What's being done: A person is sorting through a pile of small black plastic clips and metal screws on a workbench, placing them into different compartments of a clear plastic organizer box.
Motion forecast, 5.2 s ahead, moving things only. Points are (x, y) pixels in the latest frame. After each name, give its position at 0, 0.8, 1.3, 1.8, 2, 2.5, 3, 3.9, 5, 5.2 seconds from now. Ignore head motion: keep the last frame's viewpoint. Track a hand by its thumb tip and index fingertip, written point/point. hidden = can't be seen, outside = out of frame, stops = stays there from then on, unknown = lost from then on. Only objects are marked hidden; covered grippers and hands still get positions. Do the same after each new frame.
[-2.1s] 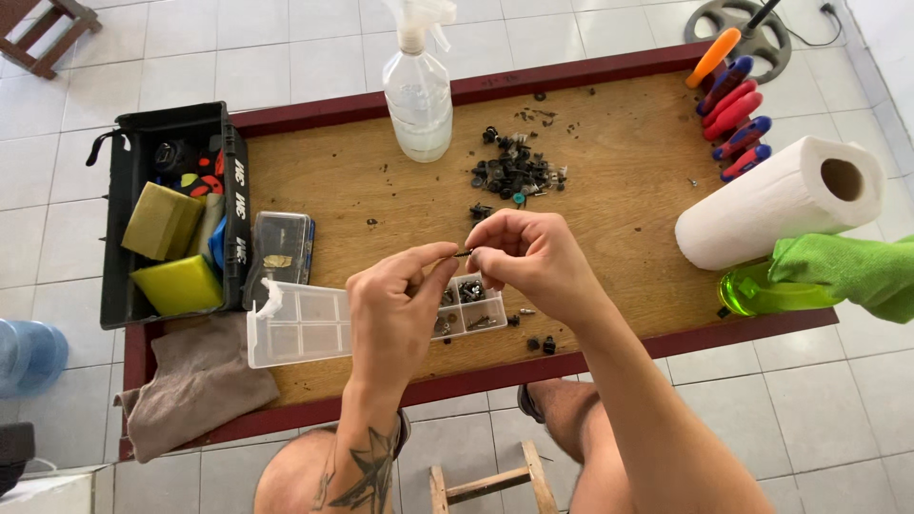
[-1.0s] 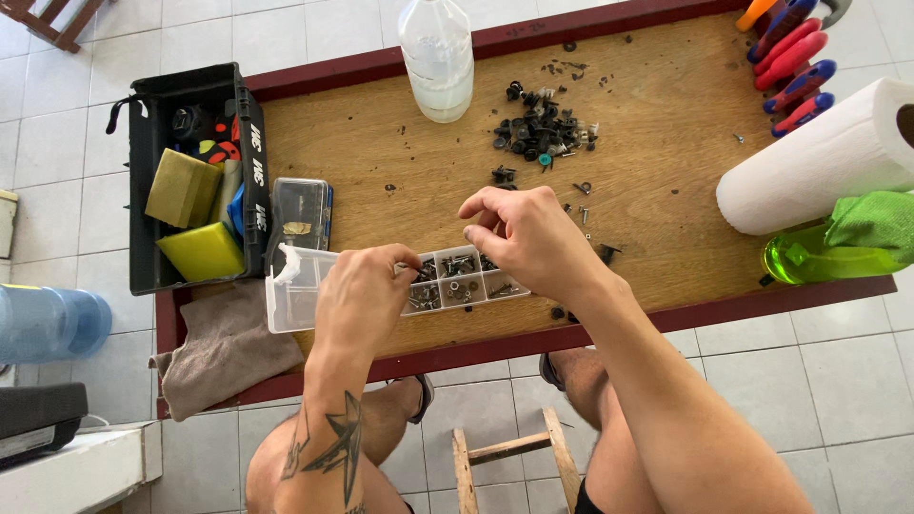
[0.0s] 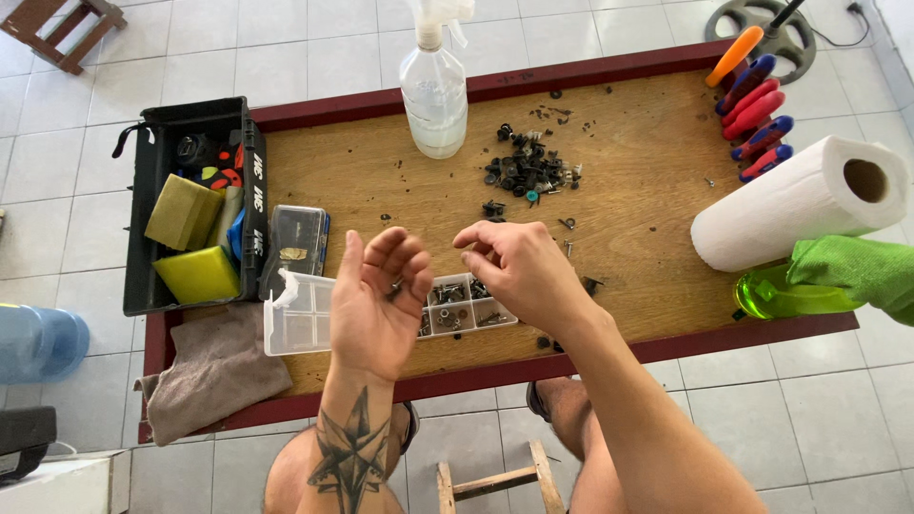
short metal screw: hidden hidden hidden hidden (404, 279) (397, 270) (437, 284) (405, 284) hidden hidden
short black screw: (393, 291) hidden hidden (412, 299) (403, 287) (400, 281) (433, 293) (403, 294) (368, 271) (373, 279)
left hand: (350, 245)/(399, 240) (376, 249)/(415, 273) (385, 250)/(419, 272) (384, 244)/(412, 259) (344, 241)/(401, 222) (278, 256)/(392, 204) (354, 232)/(457, 213) (373, 229)/(441, 228) (321, 221)/(377, 211) (270, 241)/(384, 197)
right hand: (466, 259)/(453, 254) (411, 286)/(423, 287) (419, 292)/(422, 298) (416, 291)/(410, 280) (408, 303)/(424, 298) (458, 262)/(451, 238) (452, 284)/(447, 281) (415, 277)/(414, 282) (421, 294)/(451, 295) (422, 292)/(444, 293)

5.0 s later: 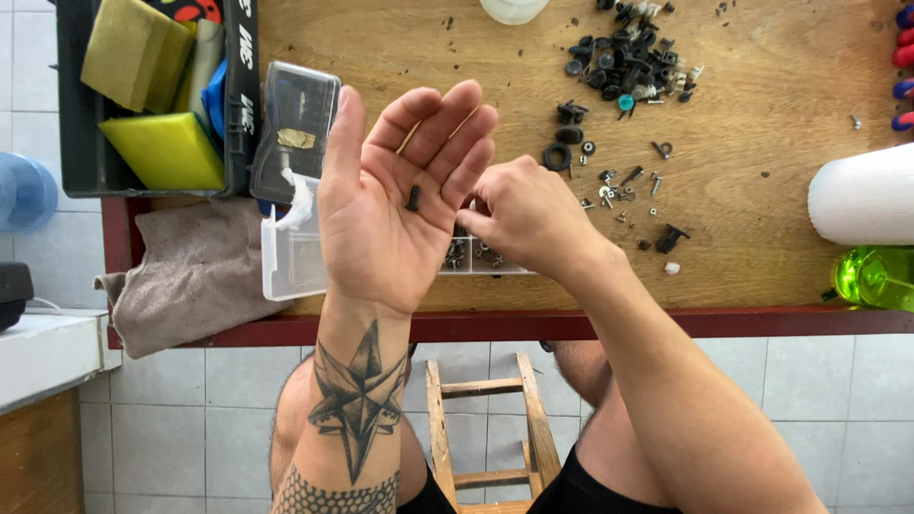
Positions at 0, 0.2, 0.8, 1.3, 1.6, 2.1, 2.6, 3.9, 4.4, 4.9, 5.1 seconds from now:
short black screw: (413, 198) (413, 205) (450, 206) hidden hidden hidden hidden hidden hidden hidden hidden
left hand: (347, 106)/(439, 105) (263, 126)/(441, 79) (311, 113)/(490, 80) (358, 86)/(454, 87) (364, 86)/(454, 96) (457, 126)/(485, 126) (476, 135)/(499, 138) (461, 146)/(489, 137) (481, 155)/(502, 140) (511, 166)/(529, 161) (512, 162)/(527, 160)
right hand: (459, 221)/(495, 228) (460, 217)/(485, 222) (467, 203)/(447, 187) (523, 219)/(521, 223) (606, 132)/(587, 107) (658, 183)/(628, 169) (662, 194)/(633, 173) (598, 216)/(602, 182) (616, 198)/(607, 187) (600, 193)/(595, 192) (604, 190)/(597, 192)

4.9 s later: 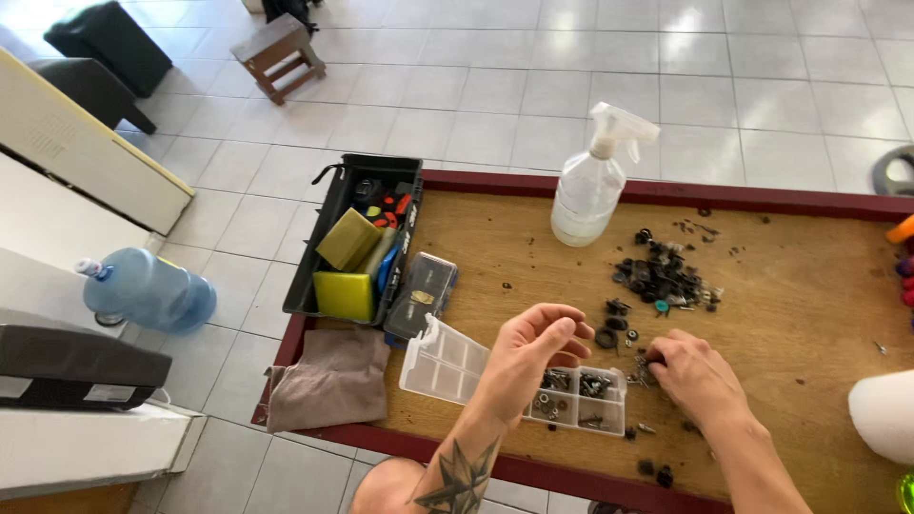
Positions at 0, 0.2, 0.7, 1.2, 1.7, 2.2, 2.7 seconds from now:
left hand: (573, 329)/(586, 328) (574, 326)/(584, 327) (582, 325)/(593, 327) (574, 327)/(587, 328) (553, 321)/(570, 323) (557, 324)/(573, 327) (563, 325)/(576, 324)
right hand: (655, 373)/(652, 371) (658, 370)/(653, 372) (631, 372)/(647, 367) (654, 375)/(647, 365) (661, 372)/(650, 367) (641, 388)/(657, 351) (645, 372)/(652, 369)

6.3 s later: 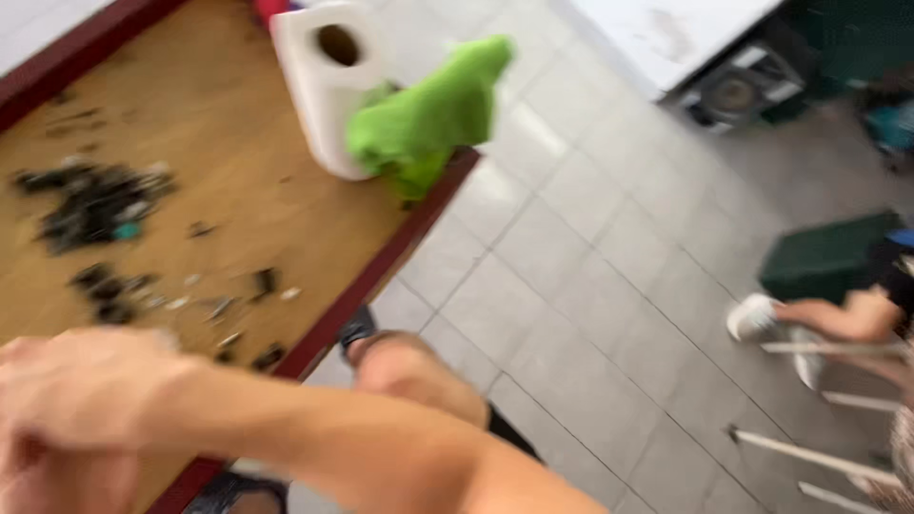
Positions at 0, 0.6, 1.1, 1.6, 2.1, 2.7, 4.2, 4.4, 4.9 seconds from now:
handful of small metal screws: hidden (47, 424) outside outside (49, 372) (18, 407) hidden hidden hidden
thin dark screw: hidden hidden hidden hidden hidden hidden (27, 377) (28, 402) hidden
right hand: (151, 369)/(163, 376) outside outside outside outside outside (35, 365)/(50, 374) (17, 374)/(48, 390) (27, 348)/(32, 352)

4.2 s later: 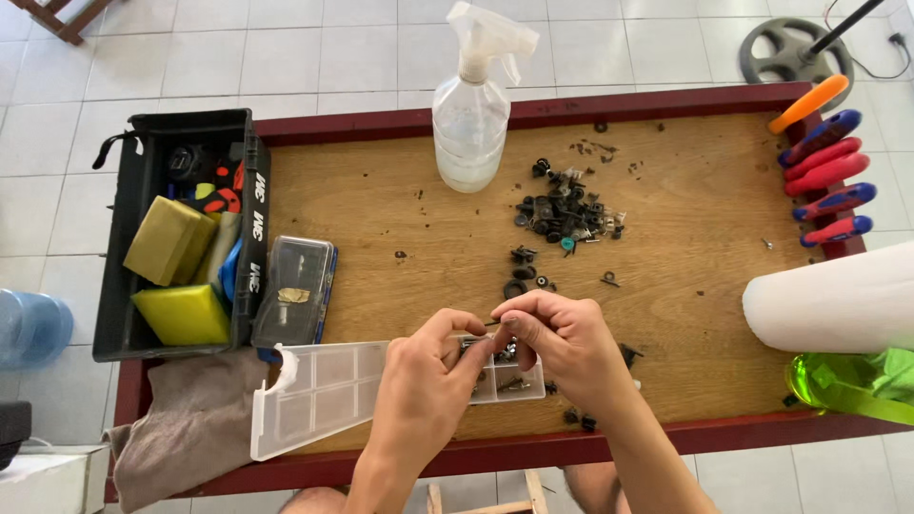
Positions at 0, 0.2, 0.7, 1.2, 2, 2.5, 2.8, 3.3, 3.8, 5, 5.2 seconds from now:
handful of small metal screws: hidden hidden hidden hidden (395, 331) (396, 329) (402, 337) (432, 335) (441, 337) (401, 334) (406, 337)
thin dark screw: (493, 323) (487, 343) hidden hidden hidden hidden hidden hidden hidden hidden hidden
left hand: (497, 345)/(485, 353) (490, 355)/(488, 357) (440, 353)/(447, 351) (442, 345)/(447, 338) (386, 313)/(389, 266) (394, 315)/(397, 268) (396, 323)/(401, 265) (352, 289)/(440, 269) (381, 289)/(453, 280) (390, 312)/(396, 263) (399, 320)/(400, 262)
right hand: (505, 322)/(496, 327) (504, 325)/(498, 344) (518, 312)/(508, 310) (462, 345)/(454, 340) (462, 333)/(460, 335) (451, 352)/(454, 358) (434, 341)/(452, 346) (460, 345)/(454, 336) (452, 360)/(450, 355) (447, 346)/(447, 350) (438, 347)/(451, 356)

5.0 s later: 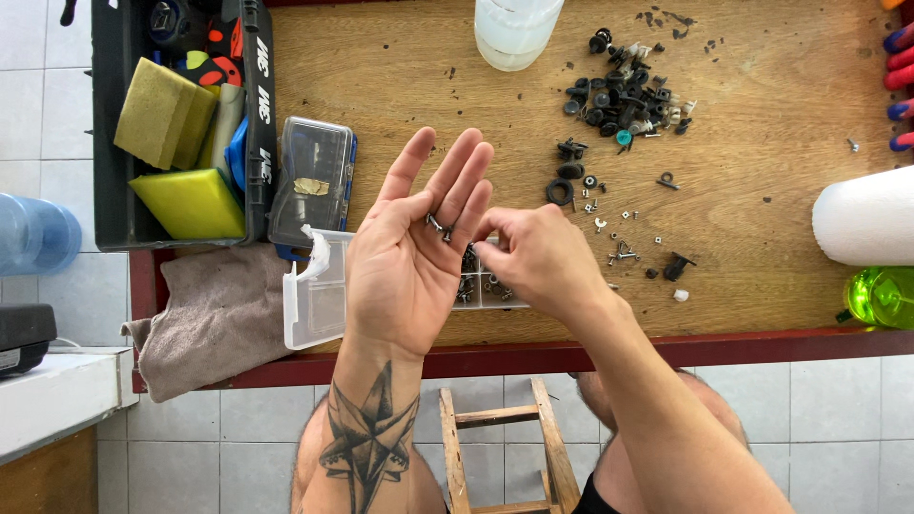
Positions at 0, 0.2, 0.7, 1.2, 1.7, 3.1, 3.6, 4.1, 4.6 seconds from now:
handful of small metal screws: (438, 227) (445, 230) (454, 223) (474, 226) hidden (432, 223) (448, 226) hidden hidden
small silver screw: hidden hidden (467, 233) (486, 240) (499, 227) hidden hidden hidden hidden
left hand: (428, 201)/(433, 144) (438, 210)/(439, 142) (335, 168)/(452, 123) (339, 175)/(479, 128) (391, 183)/(535, 155) (428, 208)/(428, 141) (443, 195)/(447, 139) (491, 230)/(489, 162) (496, 249)/(499, 177)
right hand: (482, 249)/(481, 253) (472, 249)/(486, 259) (517, 213)/(514, 202) (490, 249)/(489, 229) (507, 230)/(506, 224) (491, 258)/(484, 259) (501, 219)/(493, 207) (496, 260)/(492, 242) (505, 257)/(500, 247)

